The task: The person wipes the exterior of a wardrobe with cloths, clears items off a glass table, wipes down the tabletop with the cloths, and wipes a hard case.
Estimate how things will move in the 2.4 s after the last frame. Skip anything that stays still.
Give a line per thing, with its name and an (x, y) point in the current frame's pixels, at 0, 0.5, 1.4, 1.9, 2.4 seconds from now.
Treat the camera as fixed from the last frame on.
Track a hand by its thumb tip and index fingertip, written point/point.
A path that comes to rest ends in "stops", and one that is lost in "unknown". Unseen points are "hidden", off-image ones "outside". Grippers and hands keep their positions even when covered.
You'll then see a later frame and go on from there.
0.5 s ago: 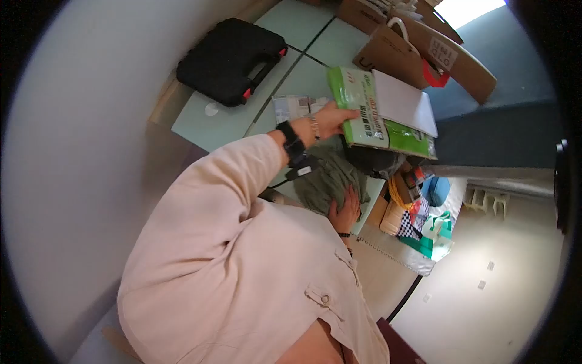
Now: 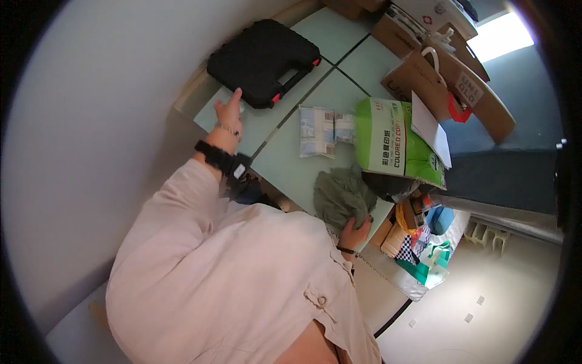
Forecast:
black hard case with red latches: (263, 63) (261, 59) (229, 105) (233, 103) (235, 96)
gray-green cloth: (343, 197) (332, 208) (260, 63) (276, 63) (223, 124)
left hand: (237, 89)/(231, 96) (252, 70)/(249, 80) (224, 128)/(221, 121) (224, 127)/(222, 122) (196, 122)/(221, 126)
right hand: (353, 217)/(366, 211) (348, 217)/(351, 206) (244, 75)/(247, 62) (271, 72)/(280, 62) (233, 146)/(220, 135)

